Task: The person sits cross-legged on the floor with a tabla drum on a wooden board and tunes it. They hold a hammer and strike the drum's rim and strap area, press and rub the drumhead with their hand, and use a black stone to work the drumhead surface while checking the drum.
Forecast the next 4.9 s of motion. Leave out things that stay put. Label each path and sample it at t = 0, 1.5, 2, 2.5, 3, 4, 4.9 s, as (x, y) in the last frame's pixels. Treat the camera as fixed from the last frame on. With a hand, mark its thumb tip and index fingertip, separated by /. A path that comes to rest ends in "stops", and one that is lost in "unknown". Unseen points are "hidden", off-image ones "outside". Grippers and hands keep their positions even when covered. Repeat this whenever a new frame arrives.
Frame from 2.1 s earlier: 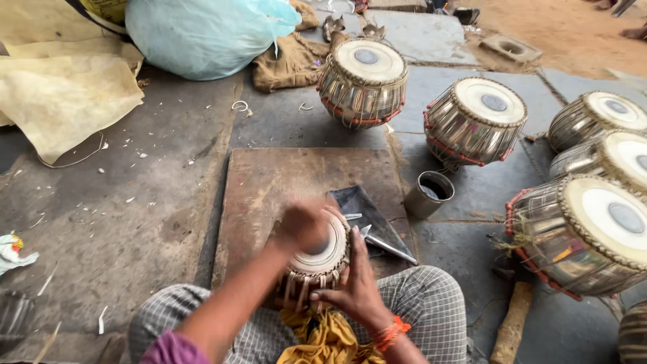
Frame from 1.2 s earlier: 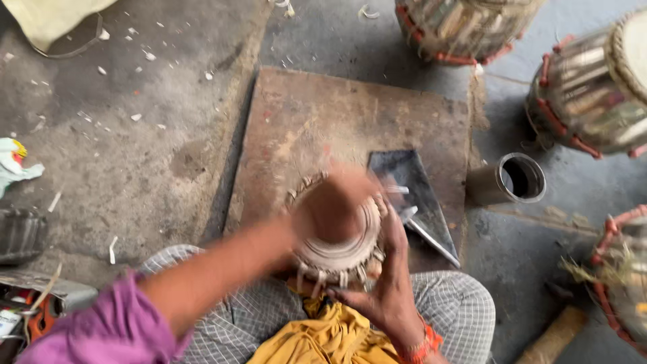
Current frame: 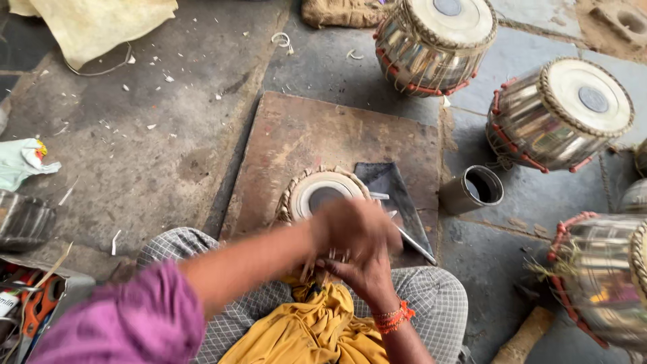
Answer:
small wooden tabla drum: (323, 216) (327, 230) (329, 229) (326, 238) (326, 242) (332, 247) (323, 239)
left hand: (380, 213)/(381, 208) (379, 220)/(385, 206) (384, 254)/(395, 231) (322, 178)/(338, 175) (333, 185)/(345, 186) (328, 194)/(324, 189) (325, 194)/(332, 186)
right hand: (320, 266)/(372, 205) (324, 280)/(382, 214) (329, 283)/(379, 218) (335, 214)/(348, 209) (334, 214)/(334, 207) (342, 234)/(342, 226) (329, 234)/(329, 225)

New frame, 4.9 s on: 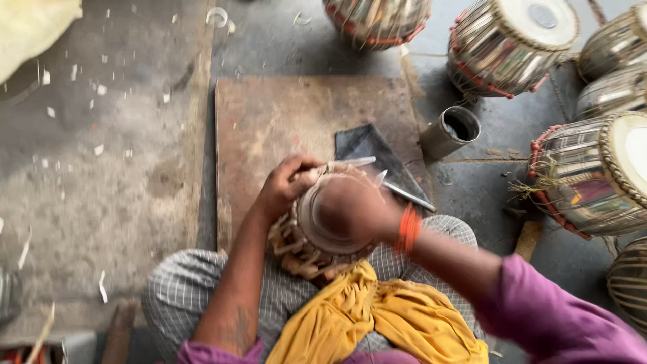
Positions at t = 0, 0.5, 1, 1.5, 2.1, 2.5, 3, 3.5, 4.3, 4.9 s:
small wooden tabla drum: (326, 219) (334, 219) (340, 214) (331, 218) (332, 214) (336, 212) (331, 219) (335, 216) (341, 212) (341, 213)
smooth black stone: hidden hidden (325, 300) (328, 297) (331, 293) (333, 290) hidden hidden (319, 277) (330, 292)
right hand: (331, 213)/(329, 203) (333, 196)/(332, 185) (325, 249)/(320, 238) (321, 201)/(319, 190) (327, 204)/(325, 191) (336, 244)/(330, 231) (334, 212)/(335, 199) (325, 198)/(326, 190) (327, 237)/(325, 225) (329, 242)/(324, 228)

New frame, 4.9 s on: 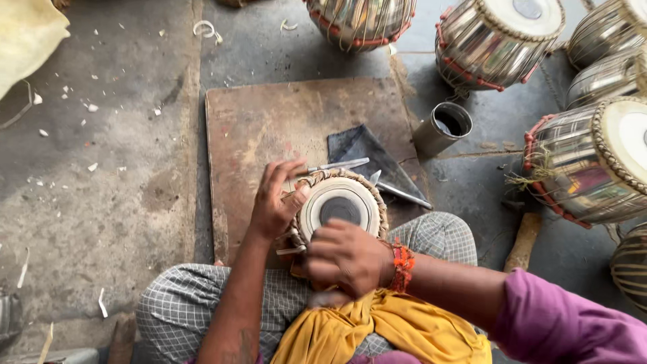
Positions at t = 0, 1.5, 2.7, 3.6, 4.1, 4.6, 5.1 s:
small wooden tabla drum: (335, 217) (336, 217) (333, 222) (331, 223) (328, 218) (331, 223) (340, 232)
smooth black stone: (328, 298) hidden hidden hidden (344, 150) (329, 341) (295, 320)
left hand: (307, 189)/(302, 167) (306, 189)/(313, 173) (303, 193)/(312, 176) (300, 186)/(309, 170) (285, 187)/(280, 172) (341, 319)/(338, 313) (309, 301)/(300, 293)
right hand: (324, 247)/(319, 233) (317, 252)/(314, 235) (305, 242)/(304, 229) (299, 225)/(305, 214) (336, 161)/(340, 159) (344, 285)/(344, 225) (365, 263)/(367, 194)

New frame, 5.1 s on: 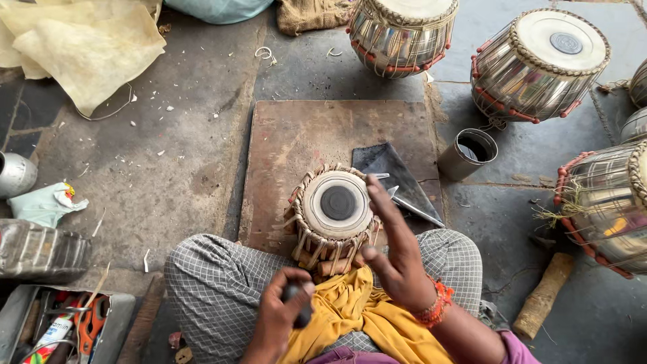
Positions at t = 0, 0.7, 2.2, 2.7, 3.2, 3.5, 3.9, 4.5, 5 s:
smooth black stone: (297, 303) (299, 273) (287, 260) (309, 278) (290, 261) (295, 234) (282, 232) (261, 253) (261, 214)
left hand: (311, 288)/(307, 282) (321, 270)/(305, 248) (308, 258)/(286, 230) (329, 280)/(318, 259) (295, 258)/(293, 236) (302, 228)/(283, 215) (294, 230)/(278, 212) (265, 237)/(264, 227) (267, 197)/(270, 193)
right hand: (351, 245)/(363, 187) (337, 238)/(333, 203) (340, 245)/(338, 209) (356, 204)/(352, 173) (340, 238)/(342, 200) (336, 252)/(336, 212) (339, 248)/(353, 201) (342, 241)/(350, 200) (334, 256)/(330, 220)

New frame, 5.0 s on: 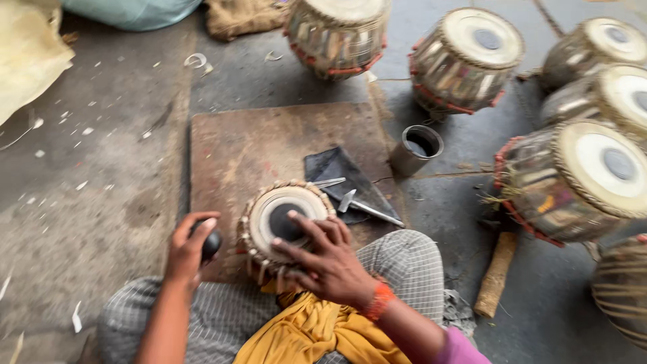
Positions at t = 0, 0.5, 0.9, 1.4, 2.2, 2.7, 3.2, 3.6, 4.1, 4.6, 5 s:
small wooden tabla drum: (288, 233) (288, 233) (291, 218) (296, 216) (287, 238) stops
smooth black stone: (207, 242) (225, 247) (252, 233) (259, 234) (215, 232) (210, 231) (212, 229) (208, 230) (211, 229) (210, 229) (253, 202)
left hand: (212, 221)/(216, 216) (243, 247)/(245, 217) (289, 248)/(248, 191) (294, 243)/(248, 190) (227, 215)/(223, 203) (209, 205)/(216, 211) (203, 204)/(210, 214) (201, 203)/(207, 212) (205, 202)/(211, 211) (206, 202)/(210, 200) (257, 176)/(257, 170)
right hand: (292, 279)/(283, 241) (304, 279)/(300, 238) (325, 220)/(318, 186) (360, 200)/(338, 173) (312, 274)/(311, 247) (306, 270)/(298, 222) (305, 284)/(297, 231) (313, 259)/(319, 205) (310, 269)/(305, 218) (289, 302)/(267, 257) (298, 271)/(288, 235)

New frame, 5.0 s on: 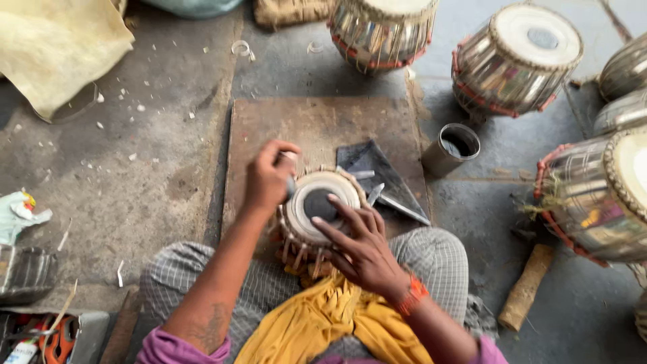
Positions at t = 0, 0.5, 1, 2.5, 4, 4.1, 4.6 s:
small wooden tabla drum: (320, 220) (318, 221) (312, 214) (301, 209) (318, 221) stops
left hand: (293, 160)/(294, 155) (332, 199)/(342, 190) (331, 168)/(338, 163) (351, 169)/(357, 175) (366, 190)/(373, 173) (350, 159)/(350, 143) (311, 173)/(321, 169)
right hand: (326, 254)/(320, 217) (324, 265)/(359, 198) (313, 262)/(353, 182) (309, 256)/(341, 187) (324, 268)/(364, 201) (327, 258)/(360, 197) (311, 194)/(313, 182)

